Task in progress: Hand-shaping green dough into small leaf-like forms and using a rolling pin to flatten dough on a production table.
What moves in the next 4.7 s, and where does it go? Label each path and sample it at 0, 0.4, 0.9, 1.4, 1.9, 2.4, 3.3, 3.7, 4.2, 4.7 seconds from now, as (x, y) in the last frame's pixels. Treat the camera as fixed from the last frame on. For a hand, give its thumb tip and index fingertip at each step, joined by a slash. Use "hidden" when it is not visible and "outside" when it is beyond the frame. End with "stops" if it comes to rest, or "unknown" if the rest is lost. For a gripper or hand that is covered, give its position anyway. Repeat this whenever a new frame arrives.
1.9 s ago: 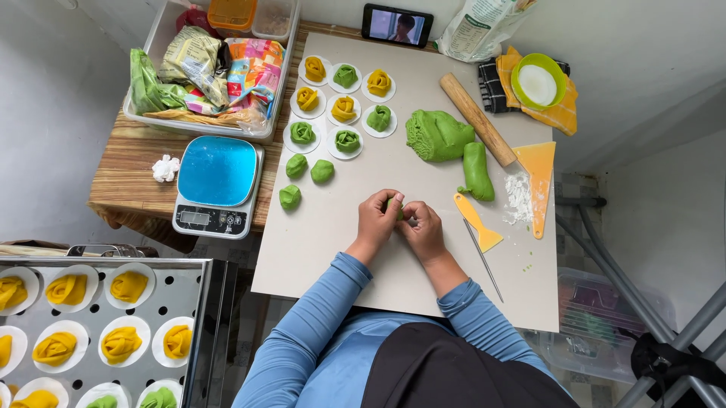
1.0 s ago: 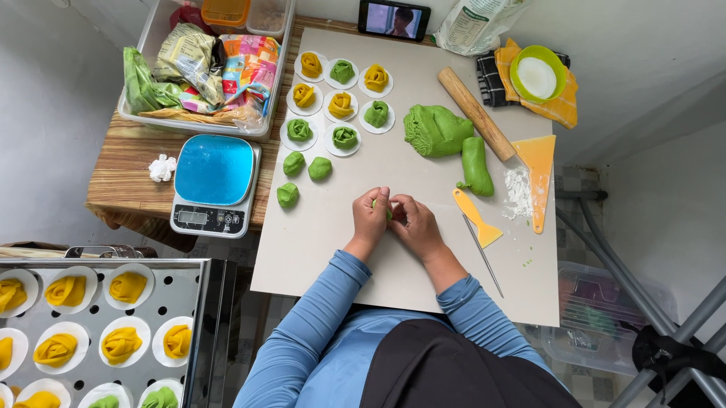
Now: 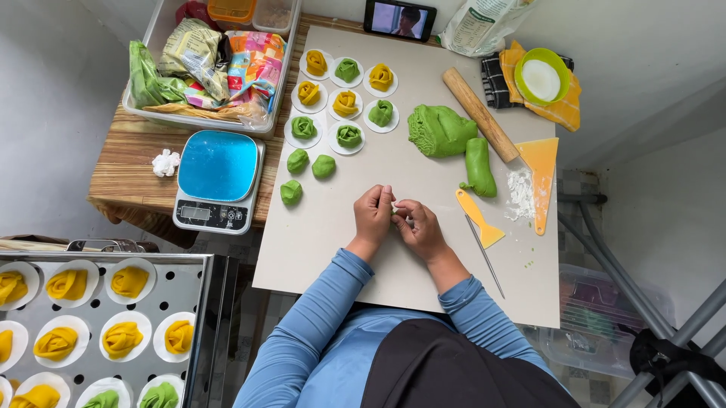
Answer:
small piece of green dough: (394, 210) (379, 212) (399, 193) (391, 198) (379, 193) (402, 206) (394, 204) (390, 208) (390, 206) (378, 201)
left hand: (385, 187)/(392, 203) (344, 184)/(380, 194) (376, 180)/(378, 184) (409, 195)/(402, 184) (394, 186)/(395, 185) (399, 211)/(404, 175) (416, 208)/(409, 198) (414, 202)/(411, 209) (385, 192)/(397, 207) (391, 193)/(381, 186)
right hand: (393, 217)/(396, 206) (378, 228)/(387, 218) (406, 201)/(410, 212) (395, 207)/(402, 211) (394, 208)/(405, 205) (396, 214)/(398, 198) (401, 205)/(416, 198) (400, 206)/(418, 192) (416, 195)/(428, 185) (419, 192)/(428, 184)

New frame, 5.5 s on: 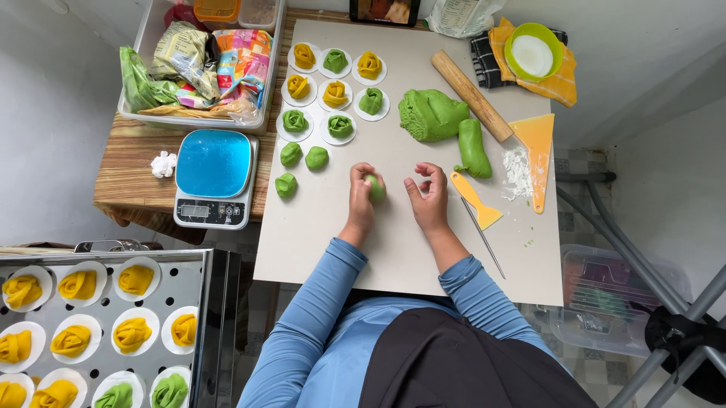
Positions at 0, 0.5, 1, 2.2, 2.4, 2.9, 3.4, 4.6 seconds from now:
small piece of green dough: (374, 187) (374, 179) (388, 183) (389, 186) (394, 187) (407, 184) (393, 185) (396, 186)
left hand: (366, 178)/(371, 168) (375, 175)/(375, 160) (395, 184)/(398, 169) (389, 180)/(395, 173) (389, 187)/(394, 165) (408, 201)/(402, 164) (394, 182)/(396, 173) (389, 189)/(390, 159)
right hand: (407, 179)/(420, 168) (409, 177)/(419, 168) (383, 203)/(394, 170) (401, 189)/(392, 173) (393, 199)/(391, 174) (411, 177)/(405, 173) (389, 198)/(391, 173) (396, 201)/(393, 166)

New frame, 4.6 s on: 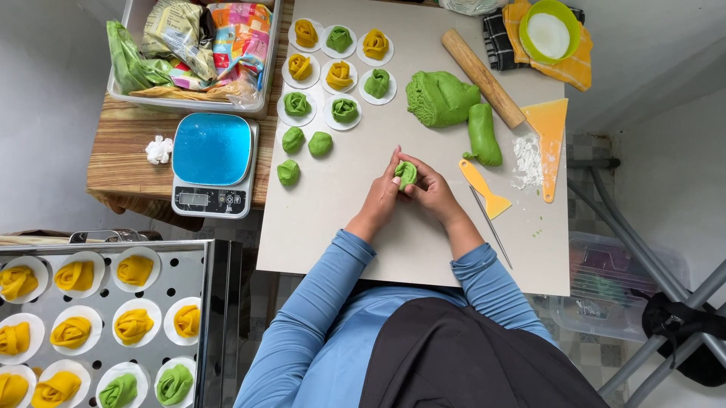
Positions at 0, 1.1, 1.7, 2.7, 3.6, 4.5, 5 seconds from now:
small piece of green dough: (405, 173) (419, 169) (424, 176) (425, 174) (406, 180) (382, 179) hidden
left hand: (397, 176)/(399, 145) (415, 179)/(417, 156) (422, 185)/(422, 157) (426, 198)/(419, 157) (415, 180)/(410, 162) (384, 171)/(385, 145) (381, 168)/(391, 147)
right hand: (405, 189)/(402, 152) (424, 176)/(412, 163) (437, 169)/(410, 175) (440, 159)/(419, 165) (416, 174)/(403, 178) (406, 173)/(400, 168) (398, 195)/(394, 166)

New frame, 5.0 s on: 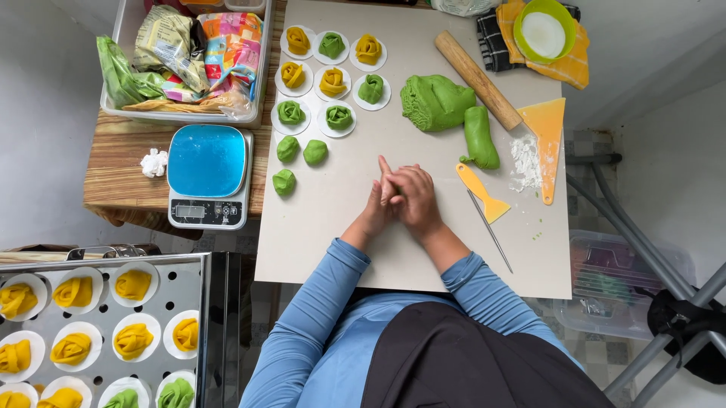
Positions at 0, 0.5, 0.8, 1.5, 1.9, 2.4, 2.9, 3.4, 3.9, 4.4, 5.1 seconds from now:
small piece of green dough: hidden hidden hidden (425, 214) (428, 221) (431, 230) (434, 239) hidden hidden hidden (434, 234)
left hand: (375, 178)/(386, 155) (345, 173)/(356, 149) (342, 174)/(354, 153) (353, 172)/(365, 161) (364, 171)/(373, 163) (360, 171)/(371, 163) (368, 172)/(376, 165) stops
right hand: (393, 206)/(388, 175) (424, 207)/(436, 226) (395, 203)/(400, 178) (407, 218)/(422, 212) (395, 229)/(418, 206) (389, 172)/(400, 176) (417, 237)/(431, 235) (384, 173)/(392, 173) (409, 231)/(430, 242) (383, 157)/(398, 158) (426, 234)/(430, 224)

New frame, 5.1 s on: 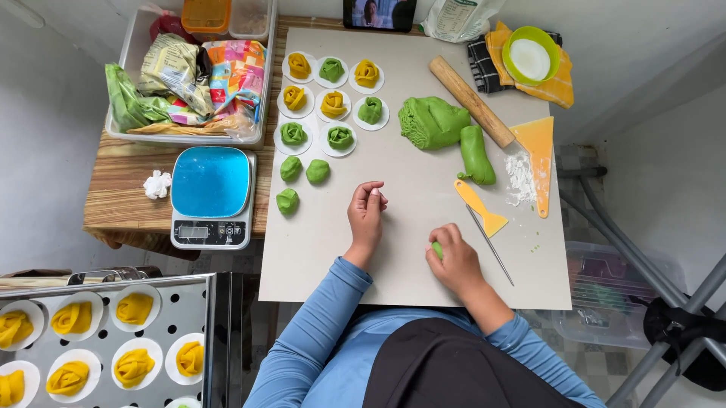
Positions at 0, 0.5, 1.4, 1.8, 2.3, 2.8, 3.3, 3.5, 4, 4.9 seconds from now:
small piece of green dough: (438, 249) (428, 244) (410, 235) (425, 240) (444, 246) hidden hidden hidden hidden hidden
right hand: (430, 250)/(433, 240) (395, 197)/(413, 192) (389, 236)/(410, 231) (380, 181)/(390, 179) (439, 244)/(431, 236) (397, 197)/(405, 187) (400, 200)/(408, 193) (424, 241)/(424, 233) (392, 192)/(411, 172) (406, 219)/(422, 218)

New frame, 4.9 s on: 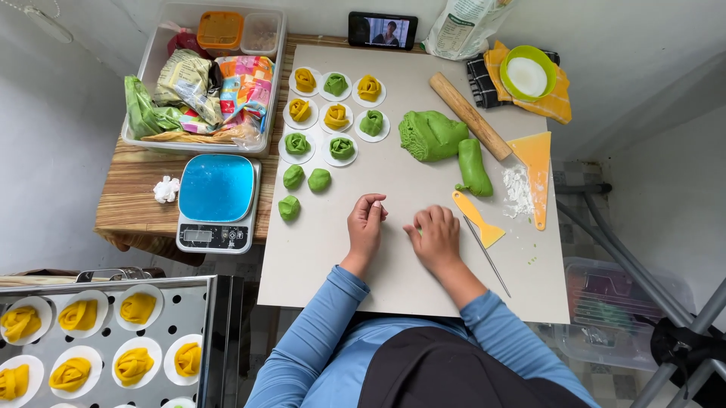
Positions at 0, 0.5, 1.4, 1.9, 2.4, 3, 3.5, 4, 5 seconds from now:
small piece of green dough: hidden hidden hidden (425, 272) (430, 266) (437, 260) hidden hidden hidden
right hand: (403, 228)/(420, 228) (397, 197)/(413, 206) (385, 189)/(397, 189) (402, 267)/(422, 270) (379, 202)/(393, 192) (422, 257)/(430, 256) (386, 187)/(402, 189) (395, 245)/(412, 248) (403, 226)/(413, 228)

